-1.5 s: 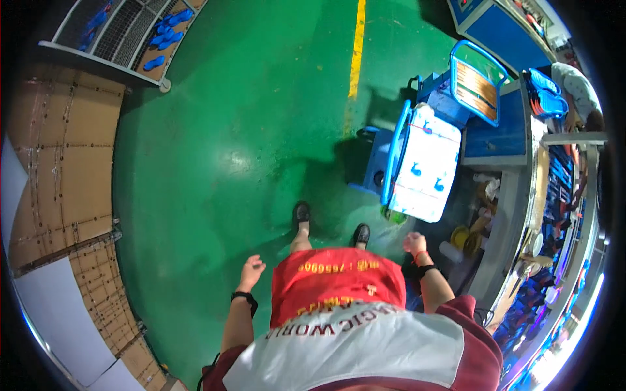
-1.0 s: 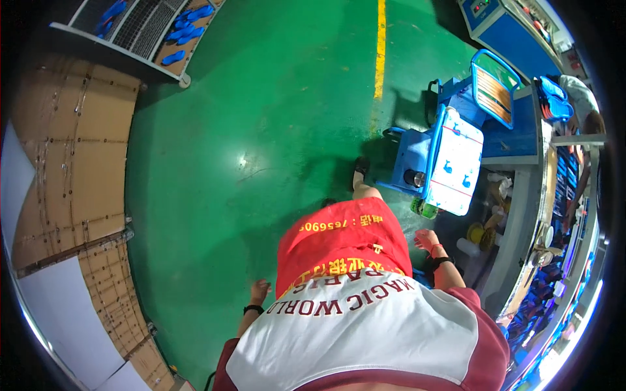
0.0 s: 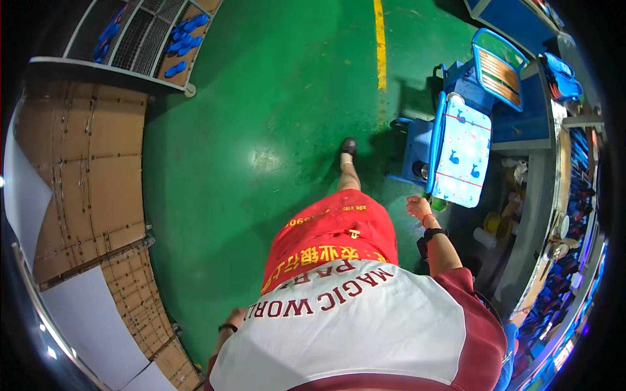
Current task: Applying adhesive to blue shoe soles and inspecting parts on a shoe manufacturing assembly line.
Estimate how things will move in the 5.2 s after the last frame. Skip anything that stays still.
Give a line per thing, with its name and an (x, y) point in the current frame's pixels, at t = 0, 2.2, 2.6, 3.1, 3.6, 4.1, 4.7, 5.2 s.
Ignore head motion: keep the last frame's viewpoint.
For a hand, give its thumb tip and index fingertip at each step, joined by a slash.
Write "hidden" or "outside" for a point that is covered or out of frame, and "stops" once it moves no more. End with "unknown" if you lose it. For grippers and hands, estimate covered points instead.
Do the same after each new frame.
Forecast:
left hand: (244, 303)/(241, 306) (250, 209)/(248, 197) (265, 263)/(263, 257) (281, 184)/(281, 177) (240, 294)/(239, 293) (227, 206)/(227, 199) (237, 254)/(237, 249) (241, 219)/(240, 211)
right hand: (408, 201)/(406, 200) (407, 229)/(405, 230) (403, 212)/(403, 211) (428, 192)/(426, 203) (427, 168)/(434, 169) (433, 163)/(438, 168) (434, 168)/(442, 165) (434, 164)/(440, 163)

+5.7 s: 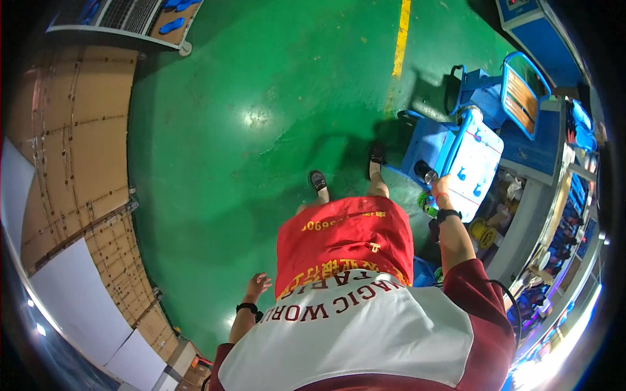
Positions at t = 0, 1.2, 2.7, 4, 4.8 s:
left hand: (266, 277)/(265, 273) (231, 296)/(230, 291) (271, 223)/(269, 208) (498, 281)/(498, 270) (466, 310)/(464, 303)
right hand: (445, 168)/(439, 170) (447, 161)/(447, 163) (432, 155)/(439, 160) (490, 250)/(490, 233) (459, 281)/(466, 282)

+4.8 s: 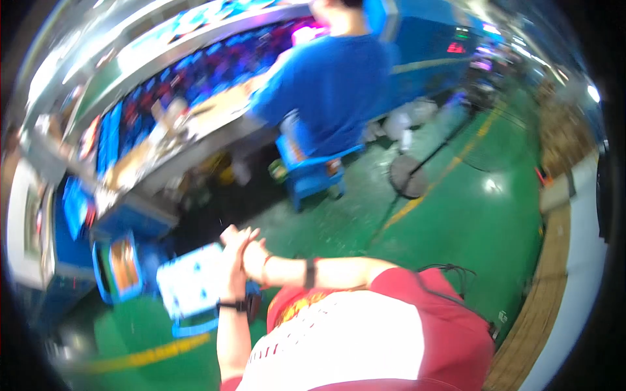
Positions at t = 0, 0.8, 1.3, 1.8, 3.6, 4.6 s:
left hand: (242, 235)/(244, 232) (216, 179)/(231, 187) (210, 177)/(230, 160) (190, 180)/(208, 162) (156, 207)/(180, 192) (181, 175)/(197, 181)
right hand: (241, 256)/(235, 244) (264, 166)/(222, 187) (215, 181)/(209, 160) (205, 180)/(199, 159) (202, 190)/(207, 184) (182, 179)/(193, 182)

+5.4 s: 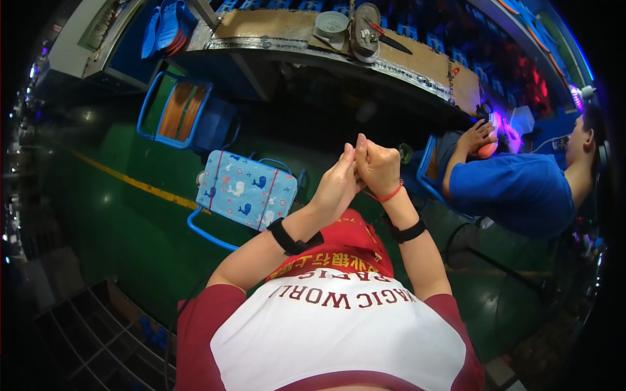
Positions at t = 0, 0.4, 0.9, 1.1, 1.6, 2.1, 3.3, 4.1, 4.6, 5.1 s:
left hand: (345, 143)/(373, 151) (336, 144)/(376, 151) (366, 142)/(369, 124) (390, 158)/(393, 133) (345, 139)/(361, 155) (295, 139)/(345, 145) (286, 104)/(289, 90) (272, 36)/(314, 25) (218, 81)/(223, 84) (175, 65)/(172, 77)
right hand: (356, 139)/(362, 157) (374, 136)/(372, 154) (396, 128)/(374, 122) (406, 129)/(376, 127) (348, 146)/(355, 153) (346, 122)/(358, 140) (394, 61)/(327, 60) (339, 28)/(320, 27) (266, 36)/(254, 48) (279, 71)/(278, 72)

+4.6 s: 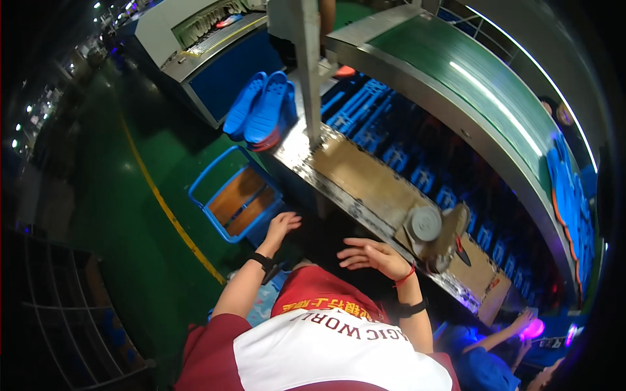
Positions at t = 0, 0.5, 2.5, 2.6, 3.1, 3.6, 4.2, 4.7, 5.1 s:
stack of perforated blue soles with orange bottoms: (270, 110) (270, 110) (391, 190) (391, 191) (398, 185) stops
left hand: (294, 218)/(296, 220) (256, 160)/(246, 162) (364, 217)/(360, 207) (363, 218)/(358, 207) (345, 168)/(375, 193) (363, 155)/(400, 189) (332, 143)/(378, 167) (322, 135)/(375, 161) (281, 151)/(306, 160)
right hand: (368, 243)/(350, 239) (355, 244)/(353, 239) (405, 295)/(401, 294) (409, 295)/(403, 295) (464, 272)/(429, 253) (458, 244)/(425, 202) (395, 178)/(393, 166) (385, 188)/(406, 160) (330, 223)/(322, 220)

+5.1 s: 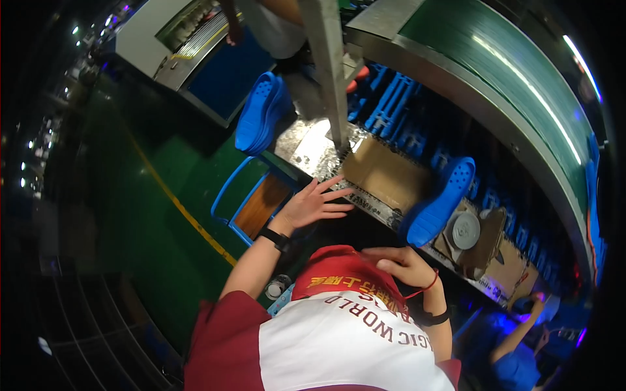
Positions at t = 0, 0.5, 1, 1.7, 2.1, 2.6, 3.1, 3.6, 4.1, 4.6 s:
stack of plain blue soles: (262, 113) (261, 113) (266, 128) (385, 164) (385, 156) stops
left hand: (314, 177)/(342, 180) (235, 140)/(247, 146) (250, 162)/(257, 162) (349, 195)/(348, 184) (335, 174)/(328, 176) (392, 186)/(388, 181) (424, 203)/(423, 199) (455, 248)/(463, 208) (433, 224)/(440, 195) (415, 216)/(424, 194)
right hand: (379, 263)/(369, 256) (390, 274)/(391, 268) (399, 291)/(400, 289) (416, 299)/(417, 296) (439, 294)/(433, 298) (473, 290)/(470, 289) (511, 292)/(497, 269) (548, 273)/(552, 270) unknown

